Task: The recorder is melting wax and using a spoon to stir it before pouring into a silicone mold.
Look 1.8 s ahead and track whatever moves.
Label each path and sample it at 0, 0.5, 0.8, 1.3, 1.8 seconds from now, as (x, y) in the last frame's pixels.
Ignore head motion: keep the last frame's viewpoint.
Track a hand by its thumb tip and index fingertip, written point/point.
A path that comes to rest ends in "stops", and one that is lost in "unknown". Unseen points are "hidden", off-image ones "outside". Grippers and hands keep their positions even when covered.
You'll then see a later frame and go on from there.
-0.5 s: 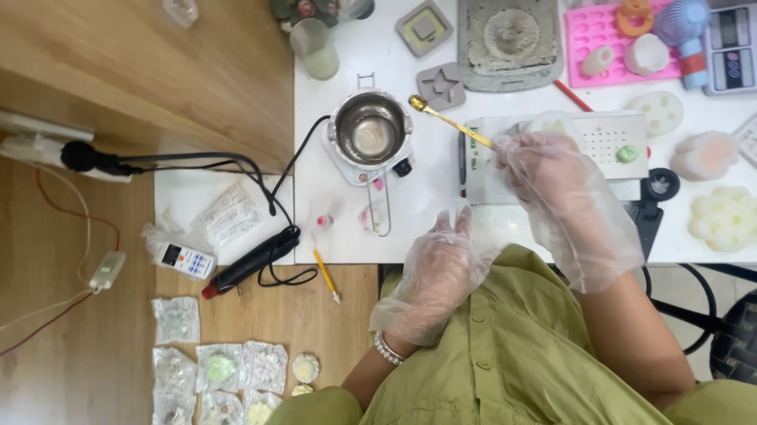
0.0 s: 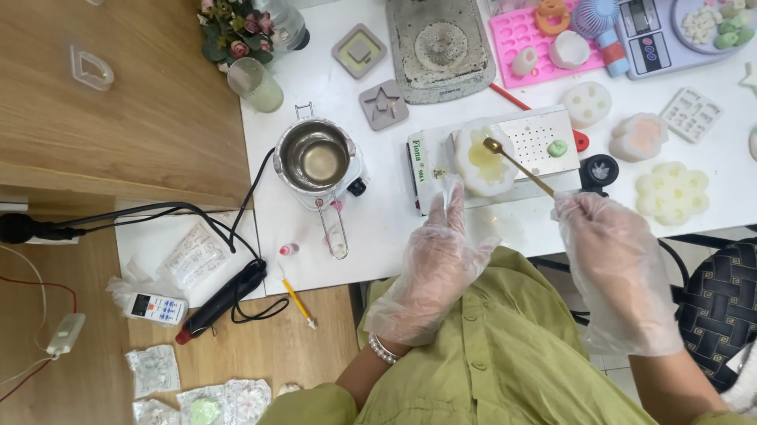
long gold spoon: (522, 169) (539, 177) (534, 177) (370, 164) (333, 158)
left hand: (494, 244)/(448, 183) (518, 220)/(444, 168) (515, 218)/(439, 169) (464, 250)/(405, 210) (422, 270)/(361, 234)
right hand: (563, 200)/(554, 224) (576, 222)/(578, 221) (576, 222)/(574, 217) (416, 177)/(426, 186) (353, 154)/(365, 161)

